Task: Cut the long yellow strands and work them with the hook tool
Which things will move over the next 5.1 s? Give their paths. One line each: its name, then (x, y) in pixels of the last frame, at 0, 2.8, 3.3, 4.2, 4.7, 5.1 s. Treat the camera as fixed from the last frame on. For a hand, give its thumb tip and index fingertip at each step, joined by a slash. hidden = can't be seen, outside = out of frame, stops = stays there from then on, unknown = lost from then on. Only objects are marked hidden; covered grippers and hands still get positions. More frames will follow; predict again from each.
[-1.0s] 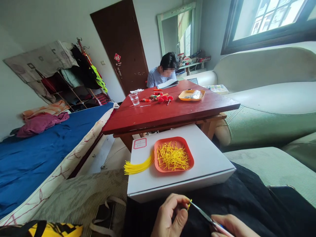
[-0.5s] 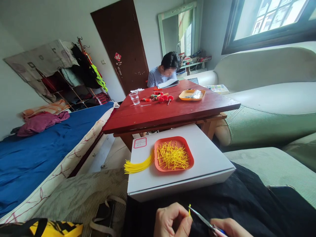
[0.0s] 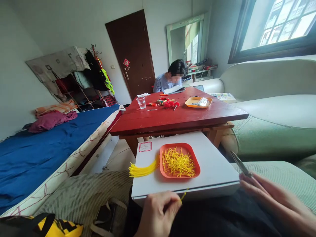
pink-handled pliers: (249, 176) (207, 157) stops
blue-handled hook tool: hidden (219, 203) (216, 209) hidden hidden hidden
yellow strand: hidden (197, 206) (196, 215) (197, 218) (198, 220) (206, 216)
left hand: (181, 197)/(183, 208) (199, 224)/(199, 220) (204, 231)/outside outside (190, 232)/(181, 234) (210, 222)/(203, 223)
right hand: (238, 184)/(228, 180) (196, 208)/(199, 213) (199, 220)/(200, 221) outside/(202, 227) (233, 223)/(208, 220) (229, 224)/(214, 225)

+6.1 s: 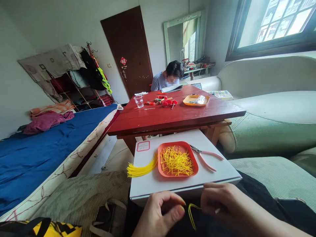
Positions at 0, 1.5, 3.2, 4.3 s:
blue-handled hook tool: (218, 211) (209, 208) hidden (195, 211)
yellow strand: (191, 212) (198, 222) (185, 201) (186, 208)
left hand: (182, 203)/(186, 205) (194, 217)/(194, 225) (187, 201)/(187, 211) (187, 212)/(182, 209)
right hand: (207, 207)/(209, 220) (202, 236)/(205, 232) (202, 214)/(184, 210) (194, 215)/(192, 219)

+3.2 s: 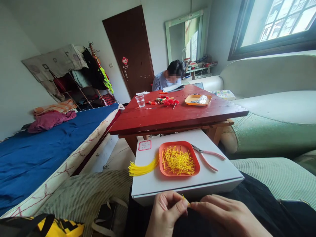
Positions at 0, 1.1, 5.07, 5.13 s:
yellow strand: (186, 200) (188, 207) (192, 215) (192, 212)
left hand: (188, 200)/(188, 210) (188, 211)/(183, 208) (194, 221)/(192, 234) (194, 220)/(194, 232)
right hand: (204, 213)/(185, 209) (195, 214)/(193, 218) unknown

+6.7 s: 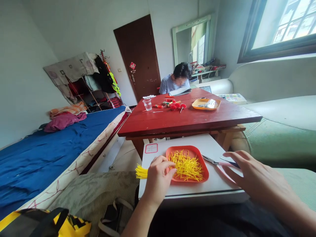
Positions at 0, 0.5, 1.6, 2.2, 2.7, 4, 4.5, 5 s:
blue-handled hook tool: (234, 164) (238, 179) (230, 201) (224, 203) (222, 204) (216, 214) (221, 213) (221, 214)
yellow strand: hidden hidden (201, 219) (199, 207) (202, 210) hidden (201, 221) (199, 236)
left hand: (171, 169)/(173, 167) (155, 168)/(159, 173) unknown
right hand: (223, 163)/(222, 158) (224, 174)/(218, 170) (208, 194)/(210, 206) (203, 196)/(203, 205) (204, 202)/(203, 206) (193, 222)/(197, 234) (200, 214)/(204, 224) (199, 219)/(202, 225)

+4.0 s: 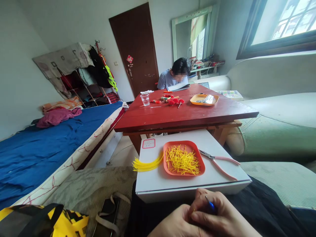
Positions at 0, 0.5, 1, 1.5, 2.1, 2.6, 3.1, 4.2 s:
blue-handled hook tool: (211, 205) (216, 204) (216, 205) (217, 203) hidden hidden (237, 225) (230, 218)
yellow strand: hidden (197, 212) (195, 226) (196, 218) (197, 218) (198, 217) (199, 207) (198, 206)
left hand: outside/(216, 229) (196, 208)/(195, 219) (197, 211)/(192, 217) (196, 211)/(193, 217) (198, 226)/(197, 226) (199, 210)/(195, 208) (197, 215)/(190, 218) (195, 208)/(190, 214)
right hand: (189, 213)/(192, 224) (196, 205)/(199, 215) (195, 210)/(198, 215) (196, 208)/(197, 214) (222, 232)/(197, 226) (224, 220)/(203, 219) (222, 205)/(212, 211) (214, 198)/(215, 215)

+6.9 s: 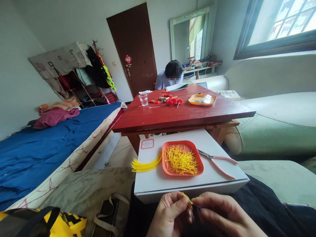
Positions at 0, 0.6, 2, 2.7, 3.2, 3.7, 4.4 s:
blue-handled hook tool: (198, 207) (194, 197) (199, 206) (200, 200) (199, 204) (199, 203) (204, 203)
left hand: (189, 197)/(189, 206) (181, 193)/(187, 193) (193, 202)/(186, 208) (185, 197)/(185, 209) (189, 198)/(187, 207) (184, 197)/(184, 210) (190, 208)/(190, 222)
right hand: (201, 209)/(194, 203) (191, 198)/(185, 194) (195, 211)/(196, 215) (200, 209)/(196, 207) (198, 210)/(196, 208) (200, 210)/(193, 210) (207, 207)/(205, 208)

